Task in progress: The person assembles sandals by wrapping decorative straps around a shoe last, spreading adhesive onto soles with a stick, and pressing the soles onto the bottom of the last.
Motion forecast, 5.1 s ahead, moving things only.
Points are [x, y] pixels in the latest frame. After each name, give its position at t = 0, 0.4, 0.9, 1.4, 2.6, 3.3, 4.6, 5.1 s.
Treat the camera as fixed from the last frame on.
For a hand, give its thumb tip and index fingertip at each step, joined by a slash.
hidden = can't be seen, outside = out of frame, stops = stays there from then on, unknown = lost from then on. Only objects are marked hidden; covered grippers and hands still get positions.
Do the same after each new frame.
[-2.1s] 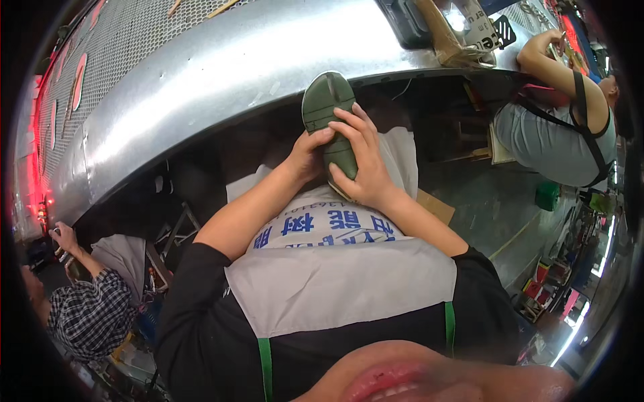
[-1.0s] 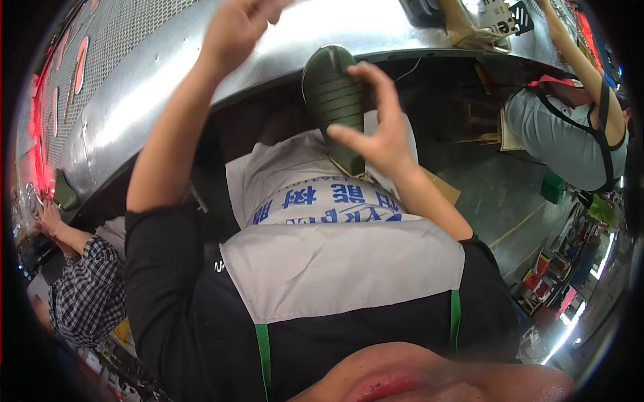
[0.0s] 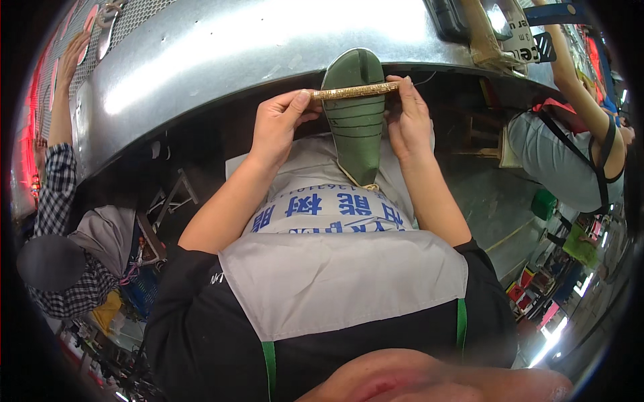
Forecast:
green shoe last: [355, 119] [344, 115] [314, 99] [292, 104] [373, 91] [370, 142] [307, 112] [307, 112]
silver sole with pink underside: hidden [312, 107] [343, 88] [323, 92] hidden hidden hidden hidden
gold glitter strap: [354, 91] [340, 102] [309, 48] [292, 50] [373, 64] [366, 115] [300, 86] [300, 86]
silver glitter strap: hidden hidden hidden hidden outside outside [327, 94] [354, 115]
left hand: [305, 93]/[319, 93] [340, 105]/[355, 53] [276, 23]/outside [261, 28]/outside outside outside [270, 116]/[275, 118] [303, 124]/[315, 125]
right hand: [407, 80]/[389, 79] [348, 51]/[328, 51] [369, 21]/[344, 28] [351, 27]/[328, 32] [402, 77]/[355, 73] [395, 129]/[363, 118] [349, 85]/[335, 85] [414, 105]/[394, 105]

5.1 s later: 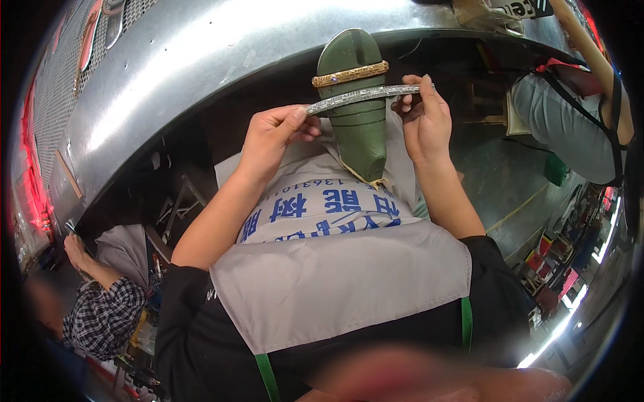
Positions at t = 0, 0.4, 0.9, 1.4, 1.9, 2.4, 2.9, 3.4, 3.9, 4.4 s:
green shoe last: [355, 109] [377, 117] [341, 126] [287, 180] [317, 170] [408, 125] [435, 95] [422, 89] [393, 86] [393, 86]
silver sole with pink underside: hidden [350, 129] [305, 156] [324, 157] hidden hidden hidden hidden hidden hidden
gold glitter strap: [350, 74] [370, 76] [318, 89] [231, 96] [302, 118] [400, 86] [428, 53] [408, 51] [382, 50] [382, 50]
silver glitter strap: [360, 95] [372, 100] [338, 110] [269, 114] [311, 154] [405, 109] [432, 71] [419, 72] [387, 70] [387, 70]
rose-gold glitter strap: outside outside outside outside outside outside outside [440, 93] [430, 93] [396, 82]
left hand: [299, 109]/[314, 110] [327, 108]/[343, 110] [313, 145]/[308, 55] [175, 114]/[244, 57] [255, 138]/[351, 74] outside outside [397, 70]/[400, 86] [340, 96]/[350, 98] [331, 107]/[330, 119]
right hand: [431, 79]/[407, 80] [406, 82]/[382, 79] [339, 71]/[314, 82] [341, 89]/[307, 100] [309, 107]/[267, 140] [435, 128]/[400, 104] [466, 85]/[420, 73] [447, 99]/[428, 82] [450, 88]/[440, 66] [452, 78]/[426, 76]

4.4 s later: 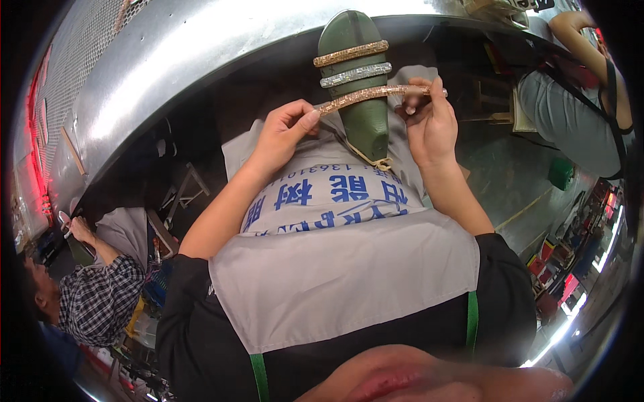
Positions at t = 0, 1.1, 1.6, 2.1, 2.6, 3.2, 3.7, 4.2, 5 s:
green shoe last: [358, 88] [418, 103] [332, 2] outside outside hidden hidden [315, 81] [275, 95]
silver sole with pink underside: hidden hidden hidden [251, 8] [239, 10] [336, 55] [371, 14] [338, 54] [130, 28]
gold glitter strap: [351, 53] hidden hidden outside outside [284, 16] outside [341, 24] [106, 38]
silver glitter strap: [355, 74] hidden hidden outside outside [296, 40] [332, 3] [347, 50] [111, 33]
rose-gold glitter strap: [370, 93] [423, 92] [284, 7] outside [221, 8] [359, 56] [351, 23] [353, 74] [118, 25]
left hand: [316, 113]/[316, 124] [392, 98]/[393, 107] [310, 45]/outside outside outside [310, 33]/outside outside [246, 49]/[289, 34] [77, 104]/[80, 105]
right hand: [438, 82]/[411, 81] [400, 111]/[374, 106] outside outside outside [322, 37]/[311, 23] [362, 14]/[350, 3] [345, 115]/[313, 92] [301, 132]/[299, 94]

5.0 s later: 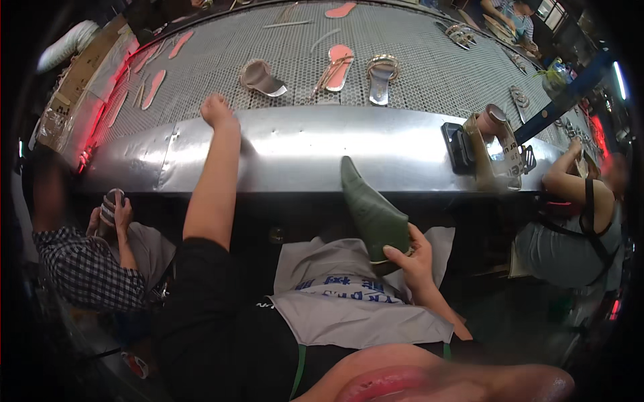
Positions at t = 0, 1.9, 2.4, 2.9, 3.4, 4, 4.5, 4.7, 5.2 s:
green shoe last: [374, 216] [369, 155] stops
silver sole with pink underside: [338, 67] [338, 67] [338, 67] [338, 67] [312, 135] [328, 161] [319, 181] [325, 186] [322, 174]
gold glitter strap: [333, 70] [333, 70] [333, 70] [333, 70] [308, 130] [231, 146] [232, 143] [233, 142] [236, 136]
silver glitter strap: [323, 38] [323, 38] [323, 38] [323, 38] [323, 38] [323, 38] [330, 50] [341, 48] [356, 68]
left hand: [218, 91]/[215, 94] [317, 132]/[318, 107] unknown
right hand: [386, 250]/[392, 224] [519, 242]/[519, 214] [580, 216]/[587, 183] [562, 213]/[577, 169] [310, 183]/[311, 152] [314, 208]/[322, 178] [315, 236]/[303, 204] [332, 235]/[315, 208] [354, 206]/[351, 195]

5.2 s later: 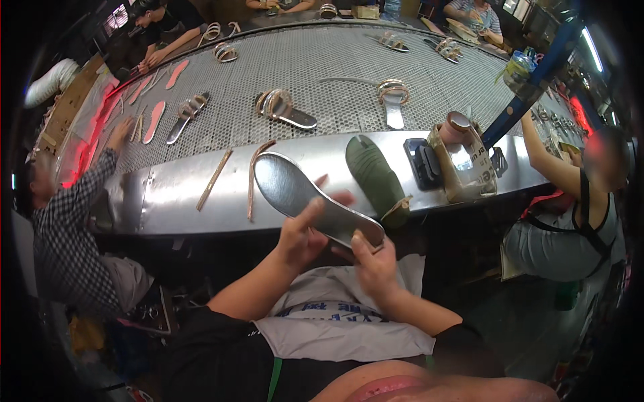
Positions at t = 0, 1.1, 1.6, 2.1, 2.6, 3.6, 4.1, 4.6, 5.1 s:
green shoe last: [376, 178] [359, 239] [363, 263] [344, 263] [344, 263] [313, 251] [290, 266] [309, 268] [359, 305]
silver sole with pink underside: [317, 203] [339, 222] hidden hidden hidden [278, 203] [319, 261] hidden hidden
gold glitter strap: [213, 180] [213, 180] [202, 176] [325, 258] [318, 254] [290, 244] [284, 235] [312, 245] [363, 298]
silver glitter strap: [348, 79] [348, 79] [348, 79] [348, 79] [348, 79] [348, 79] [348, 79] [348, 79] [372, 97]
left hand: [319, 204]/[327, 182] [357, 244]/[374, 229] [196, 186]/[185, 184] [316, 255]/[317, 252] [296, 243]/[309, 245] [248, 204]/[307, 174] [267, 206]/[287, 183] [303, 221]/[316, 211] [346, 88]/[341, 77]
right hand: [360, 238]/[354, 226] [351, 275]/[358, 238] [357, 295]/[361, 254] [376, 234]/[367, 235] [387, 230]/[373, 228] [344, 198]/[325, 202] [332, 209]/[315, 216] [350, 247]/[310, 235] [386, 318]/[368, 280]

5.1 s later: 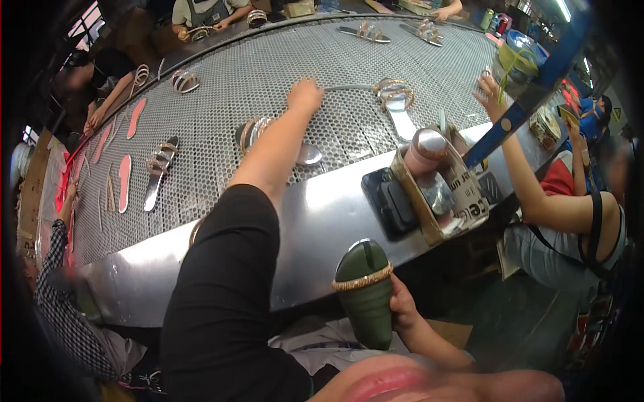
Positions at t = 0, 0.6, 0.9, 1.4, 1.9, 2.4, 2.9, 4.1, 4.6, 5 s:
green shoe last: [365, 293] [359, 249] [353, 237] [356, 278] [356, 278] [378, 279] [410, 287] [308, 285] [358, 244] [379, 221]
silver sole with pink underside: hidden hidden hidden hidden hidden hidden [375, 293] [343, 277] [385, 254] hidden
gold glitter strap: [363, 279] [349, 223] [344, 212] [344, 245] [344, 245] [375, 249] [422, 242] [277, 230] [352, 208] [369, 191]
silver glitter strap: [344, 87] [234, 67] [306, 151] [348, 301] [357, 274] [373, 288] [465, 330] [294, 279] [354, 229] [378, 205]
left hand: [316, 83]/[310, 74] [225, 90]/[225, 94] [289, 193]/[293, 178] [303, 289]/[314, 285] [312, 273]/[319, 281] [331, 275]/[341, 280] [380, 280]/[383, 284] [237, 220]/[269, 183] [342, 191]/[365, 181] [305, 166]/[277, 138]
right hand: [395, 300]/[370, 266] [379, 237]/[359, 227] [364, 229]/[355, 218] [414, 235]/[396, 225] [436, 229]/[415, 230] [421, 249]/[397, 251] [403, 267]/[381, 267] [344, 228]/[327, 238] [370, 222]/[339, 237] [399, 214]/[375, 213]

